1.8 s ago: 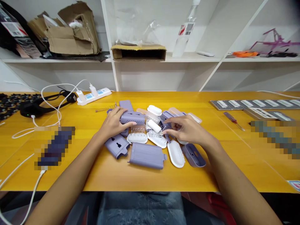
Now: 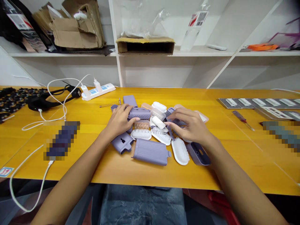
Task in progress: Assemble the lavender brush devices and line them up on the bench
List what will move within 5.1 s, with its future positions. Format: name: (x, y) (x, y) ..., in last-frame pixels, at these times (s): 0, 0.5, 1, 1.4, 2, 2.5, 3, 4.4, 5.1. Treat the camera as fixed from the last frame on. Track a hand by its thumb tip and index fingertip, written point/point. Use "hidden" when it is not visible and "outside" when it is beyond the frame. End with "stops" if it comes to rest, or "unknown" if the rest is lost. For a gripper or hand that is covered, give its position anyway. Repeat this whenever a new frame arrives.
lavender perforated brush body: (138, 114) (138, 111) (140, 108) (133, 106) (142, 114) (142, 114) (142, 114) stops
white roller: (158, 122) (158, 122) (157, 122) (164, 113) (174, 113) (166, 117) (164, 118) (161, 121) (161, 121)
left hand: (138, 118)/(135, 109) (137, 116)/(133, 105) (140, 115)/(136, 102) (141, 114)/(136, 96) (147, 121)/(152, 105) (148, 122)/(158, 112) (147, 123)/(158, 110) stops
right hand: (167, 123)/(166, 123) (162, 127)/(159, 123) (161, 127)/(161, 123) (168, 120)/(170, 113) (171, 119)/(170, 104) (163, 123)/(166, 110) (161, 122)/(165, 112) (154, 129)/(159, 116) (158, 125)/(160, 116)

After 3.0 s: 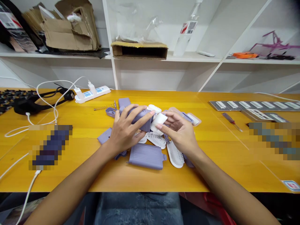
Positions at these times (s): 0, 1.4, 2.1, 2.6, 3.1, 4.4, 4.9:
white roller: (159, 122) (156, 125) (156, 125) (158, 127) (159, 126) (158, 128) (158, 129)
right hand: (156, 126)/(160, 116) (149, 133)/(154, 119) (154, 128)/(155, 120) (155, 129)/(157, 122) (155, 130)/(164, 112) (157, 130)/(161, 120) (157, 130)/(160, 122)

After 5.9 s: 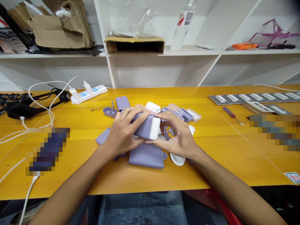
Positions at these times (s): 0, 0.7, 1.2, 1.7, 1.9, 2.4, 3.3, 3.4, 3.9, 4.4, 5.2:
lavender perforated brush body: (138, 124) (137, 123) (137, 123) (138, 125) (137, 126) (137, 126) (117, 111) (115, 113) (116, 114) stops
white roller: (155, 128) (153, 127) (152, 128) (152, 130) (151, 130) (150, 130) (115, 94) (111, 93) (111, 94) (110, 93) (114, 95)
left hand: (147, 133)/(151, 113) (144, 130)/(150, 112) (143, 131)/(150, 113) (144, 135)/(148, 114) (144, 136)/(150, 115) (143, 136)/(149, 115) (128, 109)/(121, 97) (123, 104)/(120, 101) (122, 102)/(122, 105) (122, 102)/(122, 104) (127, 106)/(124, 105)
right hand: (148, 142)/(152, 116) (147, 143)/(155, 113) (151, 139)/(154, 115) (150, 141)/(154, 121) (149, 142)/(153, 122) (149, 142)/(153, 123) (161, 122)/(163, 109) (160, 124)/(160, 113) (143, 178)/(135, 145) (151, 136)/(147, 132) (155, 136)/(156, 135)

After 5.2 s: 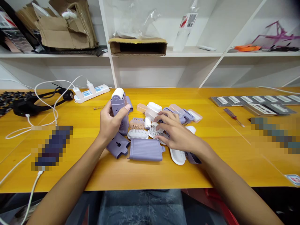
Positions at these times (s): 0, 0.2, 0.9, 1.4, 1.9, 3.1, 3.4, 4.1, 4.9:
lavender perforated brush body: (120, 114) (120, 114) (138, 133) (140, 138) (136, 140) stops
white roller: (118, 94) (120, 94) (153, 134) (154, 139) stops
long metal spring: (157, 133) (156, 132) (165, 97) (162, 101) (204, 101) (165, 124) (130, 94) (141, 105) (158, 96)
lavender slotted plate: (175, 130) (175, 130) (175, 130) (175, 130) (175, 130) (138, 101) (145, 106) (168, 117) (178, 109)
left hand: (130, 105)/(126, 104) (132, 107)/(127, 105) (146, 153)/(150, 122) (153, 159)/(149, 132) (165, 127)/(158, 123) (133, 104)/(130, 107) (138, 114)/(139, 115) (154, 131)/(159, 130) (148, 133)/(147, 123)
right hand: (156, 136)/(157, 134) (155, 135)/(156, 136) (172, 109)/(176, 110) (176, 107)/(180, 107) (210, 92)/(210, 100) (173, 111)/(177, 116) (172, 109)/(180, 115) (165, 123)/(164, 115) (177, 108)/(176, 108)

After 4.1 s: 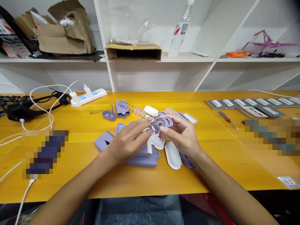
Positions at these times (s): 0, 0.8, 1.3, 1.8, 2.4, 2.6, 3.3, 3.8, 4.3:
lavender perforated brush body: (136, 149) (136, 149) (136, 145) (123, 121) (125, 117) (127, 116) (117, 112) (118, 113) (121, 116)
white roller: (150, 147) (150, 147) (149, 144) (122, 101) hidden hidden hidden hidden hidden
long metal spring: (136, 111) (152, 102) (157, 101) (158, 100) (184, 96) (193, 111) (174, 160) (162, 191) hidden
lavender slotted plate: (162, 122) (172, 114) (176, 113) (177, 113) (165, 118) (161, 119) (167, 148) (172, 169) hidden
clear plastic cap: (156, 125) (156, 125) (156, 125) (156, 125) (156, 125) (155, 128) (151, 134) (157, 120) (165, 121)
left hand: (149, 136)/(154, 135) (144, 138)/(143, 128) (141, 164)/(147, 135) (123, 105)/(129, 110) (118, 102)/(124, 109) (120, 103)/(125, 109) (106, 99)/(110, 105) (108, 100)/(112, 106) (112, 101)/(116, 108)
right hand: (160, 128)/(159, 120) (171, 113)/(171, 113) (176, 110)/(174, 111) (177, 111)/(174, 108) (166, 121)/(165, 114) (162, 125)/(163, 116) (153, 139)/(156, 135) (159, 128)/(159, 130) (165, 122)/(163, 124)

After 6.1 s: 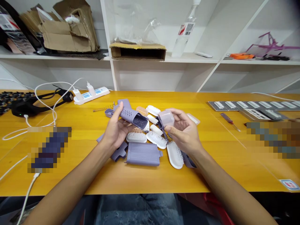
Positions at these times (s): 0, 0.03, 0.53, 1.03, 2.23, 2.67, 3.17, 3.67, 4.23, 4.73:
lavender perforated brush body: (133, 117) (133, 117) (136, 122) (140, 121) (139, 119) (127, 110) (126, 110) (121, 108) (110, 104) (121, 108)
white roller: hidden hidden (152, 123) (158, 125) (159, 127) (149, 115) (149, 114) (142, 109) (129, 102) (140, 110)
clear plastic cap: (166, 119) (166, 119) (167, 123) (163, 125) (161, 127) (151, 115) (150, 114) (143, 108) (130, 102) (141, 110)
left hand: (125, 102)/(127, 107) (126, 102)/(128, 107) (147, 131)/(149, 114) (147, 125)/(157, 114) (151, 128)/(163, 117) (138, 119)/(150, 105) (135, 118)/(148, 104) (128, 115)/(140, 97) (118, 112)/(125, 91) (129, 116)/(138, 98)
right hand: (164, 126)/(167, 113) (163, 127)/(166, 112) (159, 135)/(168, 117) (155, 138)/(164, 117) (159, 136)/(169, 115) unknown

